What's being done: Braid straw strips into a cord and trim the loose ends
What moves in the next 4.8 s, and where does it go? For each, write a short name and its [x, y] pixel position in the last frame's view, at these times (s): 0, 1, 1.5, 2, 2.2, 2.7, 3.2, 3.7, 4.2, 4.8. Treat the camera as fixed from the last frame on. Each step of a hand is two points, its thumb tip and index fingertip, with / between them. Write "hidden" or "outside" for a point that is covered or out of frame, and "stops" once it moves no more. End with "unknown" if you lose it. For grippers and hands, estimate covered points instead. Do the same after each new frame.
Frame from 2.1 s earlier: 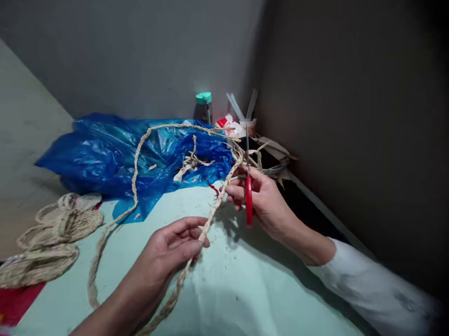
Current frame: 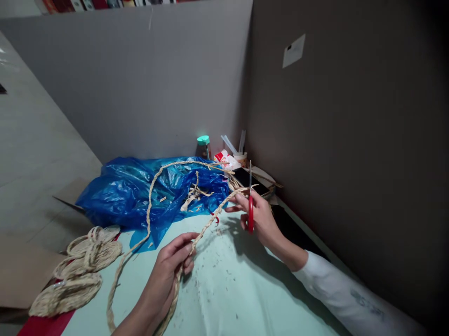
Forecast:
red-handled scissors: [250, 202] [226, 113] [224, 195] [218, 230] [219, 233] [217, 238] [220, 236] [220, 236] [230, 221] [231, 221]
braided straw cord: [194, 244] [187, 235] [185, 229] [190, 236] [191, 237] [189, 239] [191, 242] [192, 243] [199, 240] [207, 245]
left hand: [196, 243]/[198, 237] [191, 240]/[199, 237] [183, 237]/[192, 223] [190, 237]/[195, 223] [191, 240]/[197, 227] [189, 242]/[197, 233] [191, 247]/[196, 251] [191, 249]/[198, 244] [195, 246]/[200, 234] [205, 251]/[210, 259]
right hand: [237, 194]/[235, 195] [206, 111]/[213, 106] [213, 197]/[218, 190] [216, 245]/[217, 225] [219, 243]/[217, 226] [226, 241]/[217, 230] [228, 238]/[220, 225] [231, 237]/[224, 231] [211, 230]/[215, 218] [213, 228]/[215, 213]

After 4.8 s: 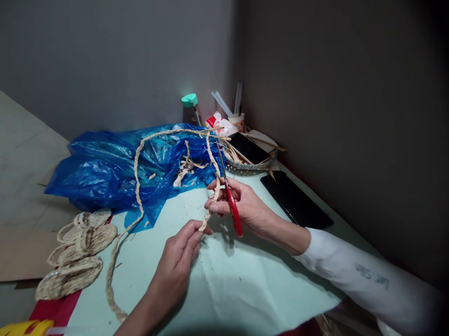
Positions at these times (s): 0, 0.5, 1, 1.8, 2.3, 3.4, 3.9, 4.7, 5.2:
red-handled scissors: [230, 196] [225, 203] [219, 208] [218, 209] [222, 197] [221, 208] [219, 209] stops
braided straw cord: [205, 223] [205, 219] [186, 215] [188, 218] [188, 215] [189, 219] [189, 222] [187, 226] [187, 220]
left hand: [204, 229]/[210, 235] [205, 220]/[209, 227] [186, 219]/[190, 207] [192, 222]/[189, 208] [189, 218]/[190, 207] [195, 223]/[199, 218] [194, 223]/[198, 210] [192, 221]/[198, 207] [191, 225]/[194, 224]
right hand: [210, 206]/[211, 188] [207, 217]/[209, 200] [210, 224]/[216, 209] [227, 212]/[222, 203] [231, 203]/[229, 198] [224, 211]/[224, 201] [219, 215]/[220, 201] [215, 223]/[216, 207] [228, 216]/[225, 211]

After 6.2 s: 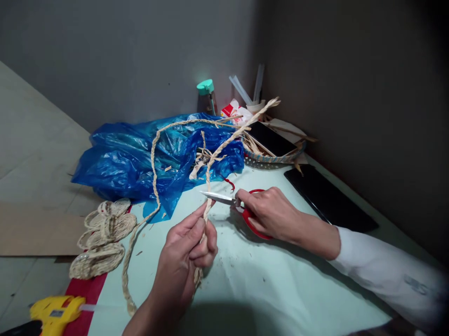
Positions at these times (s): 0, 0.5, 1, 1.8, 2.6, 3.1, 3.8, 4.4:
red-handled scissors: [237, 203] [257, 190] [273, 173] [262, 199] [251, 193] [248, 194] [252, 200] [236, 213]
braided straw cord: [206, 214] [229, 223] [233, 221] [234, 213] [229, 218] [227, 213] [210, 208] [215, 228]
left hand: [208, 219]/[214, 204] [228, 223]/[238, 225] [233, 227]/[241, 233] [240, 213]/[230, 195] [229, 216]/[227, 197] [225, 214]/[227, 201] [211, 205]/[214, 198] [219, 215]/[224, 213]
right hand: [246, 208]/[243, 208] [238, 196]/[238, 186] [250, 174]/[256, 164] [237, 203]/[239, 192] [232, 206]/[234, 190] [233, 213]/[239, 199] [239, 205]/[245, 198] [244, 214]/[240, 206]

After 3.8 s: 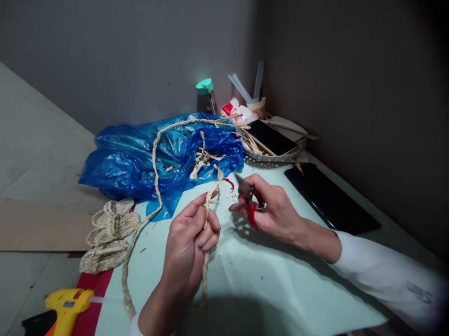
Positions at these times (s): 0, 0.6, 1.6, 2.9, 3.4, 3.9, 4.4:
red-handled scissors: [249, 199] [235, 211] [235, 209] [265, 180] [271, 170] [269, 172] [260, 185]
braided straw cord: [208, 207] [212, 227] [214, 226] [234, 211] [234, 211] [233, 226] [236, 228]
left hand: [208, 205]/[212, 197] [216, 214]/[220, 212] [216, 216]/[222, 203] [233, 213]/[235, 226] [231, 216]/[228, 225] [232, 233]/[240, 240] [228, 218]/[227, 209]
right hand: [237, 204]/[242, 197] [243, 213]/[238, 205] [245, 207]/[241, 205] [241, 184]/[241, 166] [247, 181]/[249, 159] [247, 180]/[248, 162] [239, 194]/[239, 174]

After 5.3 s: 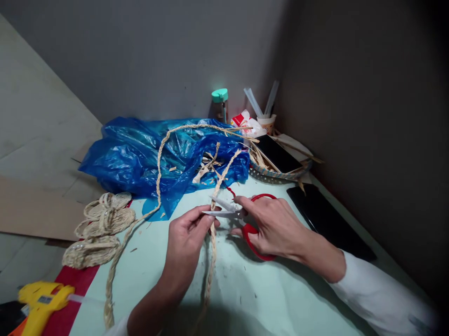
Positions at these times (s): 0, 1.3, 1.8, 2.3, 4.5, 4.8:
red-handled scissors: [239, 212] [240, 217] [239, 217] [245, 206] [246, 214] [250, 209]
braided straw cord: [213, 231] [209, 237] [210, 230] [210, 221] [230, 218] [210, 219]
left hand: [215, 213]/[219, 215] [213, 217]/[220, 228] [213, 214]/[220, 226] [212, 213]/[217, 207] [232, 224]/[227, 225] [214, 212]/[211, 210]
right hand: [236, 228]/[239, 209] [252, 225]/[246, 221] [251, 223]/[245, 220] [249, 215]/[246, 215] [237, 229]/[237, 217] [234, 222]/[239, 211]

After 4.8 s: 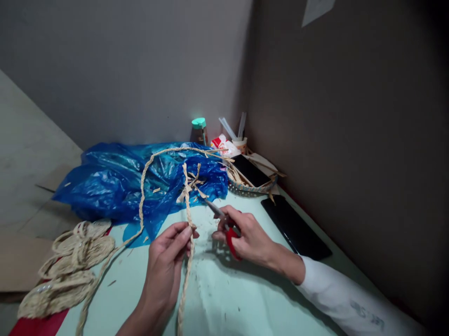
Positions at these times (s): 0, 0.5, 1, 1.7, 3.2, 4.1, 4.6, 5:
red-handled scissors: [227, 223] [220, 232] [220, 235] [220, 236] [231, 224] [225, 222] [228, 218] [219, 231]
braided straw cord: [192, 236] [195, 249] [199, 250] [200, 251] [214, 242] [209, 246] [195, 231] [190, 242]
left hand: [194, 228]/[192, 228] [195, 234]/[191, 227] [196, 234]/[195, 228] [199, 238]/[198, 229] [215, 242]/[218, 255] [212, 238]/[215, 250] [200, 228]/[201, 234] [191, 229]/[194, 226]
right hand: [213, 237]/[218, 226] [212, 252]/[213, 226] [215, 247]/[215, 227] [232, 245]/[223, 238] [216, 234]/[214, 218] [215, 236]/[222, 227] [216, 233]/[224, 222] [214, 248]/[218, 231]

